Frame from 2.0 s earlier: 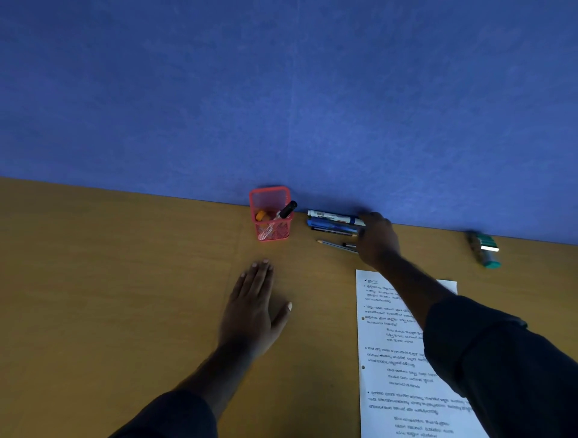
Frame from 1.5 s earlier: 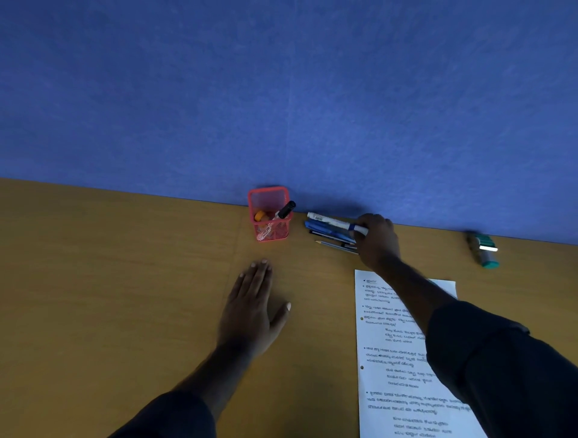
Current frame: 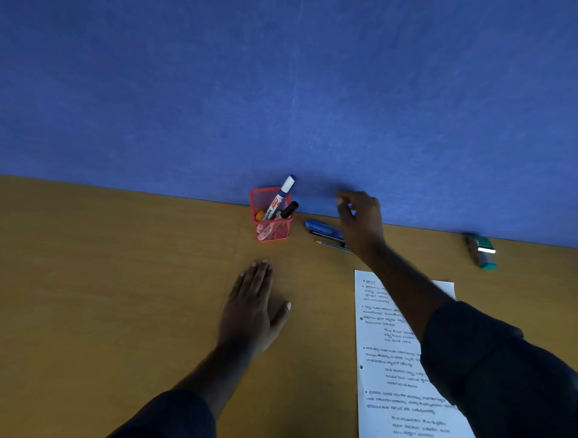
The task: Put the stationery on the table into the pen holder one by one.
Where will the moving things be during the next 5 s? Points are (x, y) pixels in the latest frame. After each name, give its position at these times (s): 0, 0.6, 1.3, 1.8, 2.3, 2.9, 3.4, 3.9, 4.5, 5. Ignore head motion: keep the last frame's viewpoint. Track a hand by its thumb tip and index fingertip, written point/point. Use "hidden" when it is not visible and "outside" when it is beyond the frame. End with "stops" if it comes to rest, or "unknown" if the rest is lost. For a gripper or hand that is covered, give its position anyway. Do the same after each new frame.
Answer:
pair of blue pens: (327, 229) (332, 231) (327, 229) (316, 227) (329, 220) (304, 165) (286, 190) (282, 194) (284, 209) (284, 209)
right hand: (342, 202)/(334, 196) (353, 243)/(350, 238) (341, 235)/(338, 230) (318, 230)/(320, 227) (331, 224)/(326, 214) (318, 151)/(321, 141) (291, 189)/(286, 184) (289, 187)/(278, 174) (288, 191)/(285, 174) (355, 250)/(344, 245)

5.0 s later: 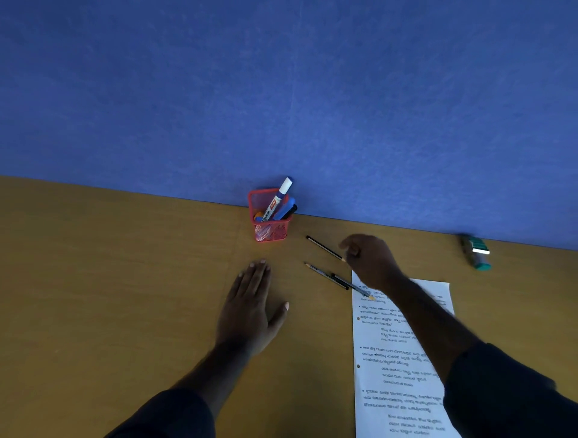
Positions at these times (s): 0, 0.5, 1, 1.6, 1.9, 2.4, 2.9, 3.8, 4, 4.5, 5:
black ballpoint pen: (326, 248) (326, 248) (326, 248) (326, 248) (329, 249) (358, 242) (343, 279) hidden hidden hidden hidden
clear ballpoint pen with black cap: (352, 286) (339, 278) (351, 243) (336, 280) (338, 279) (338, 279) (338, 279) hidden hidden hidden hidden
bunch of three black ballpoint pens: hidden hidden hidden hidden hidden hidden hidden (331, 279) (331, 280) (334, 283) (319, 243)
right hand: (352, 251)/(341, 246) (346, 283)/(335, 272) (358, 249)/(358, 244) (335, 262)/(337, 265) (346, 257)/(345, 255) (370, 232)/(364, 230) (338, 251)/(341, 244) (316, 274)/(326, 265) (319, 272)/(328, 264) (320, 279)/(328, 265) (324, 242)/(322, 233)

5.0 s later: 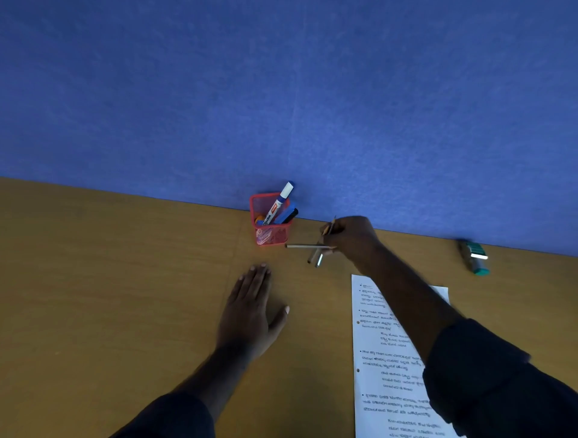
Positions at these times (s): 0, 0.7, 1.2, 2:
bunch of three black ballpoint pens: (319, 247) (282, 191) (275, 205) (277, 213)
right hand: (324, 246)/(322, 237) (296, 185)/(285, 181) (286, 205)/(277, 202) (289, 182)/(282, 177)

